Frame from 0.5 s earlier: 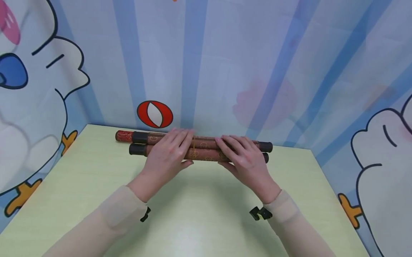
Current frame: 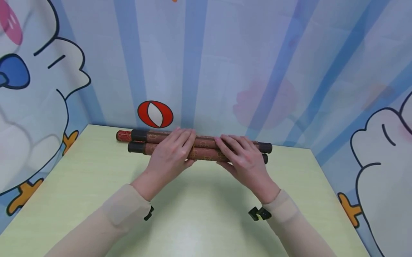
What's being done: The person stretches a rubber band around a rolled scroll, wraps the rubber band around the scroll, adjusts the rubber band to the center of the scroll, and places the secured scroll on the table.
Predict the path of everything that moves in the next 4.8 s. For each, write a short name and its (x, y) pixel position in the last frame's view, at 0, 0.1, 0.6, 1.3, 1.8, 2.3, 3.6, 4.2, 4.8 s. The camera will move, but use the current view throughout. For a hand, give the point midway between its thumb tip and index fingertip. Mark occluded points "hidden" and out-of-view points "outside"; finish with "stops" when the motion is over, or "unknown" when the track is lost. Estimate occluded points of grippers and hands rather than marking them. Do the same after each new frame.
brown rolled scroll with black ends: (200, 148) (198, 148) (199, 149) (194, 148) (196, 148) (195, 149) (194, 149) (191, 155) (177, 154)
thin yellow rubber band: (195, 148) (195, 148) (195, 149) hidden hidden (200, 148) (202, 148) (198, 154) (181, 154)
left hand: (197, 146) (198, 146) (193, 148) (197, 147) (199, 148) (198, 149) (194, 149) (188, 155) (182, 173)
right hand: (215, 149) (214, 149) (214, 150) (211, 149) (211, 150) (211, 151) (210, 151) (207, 155) (192, 154)

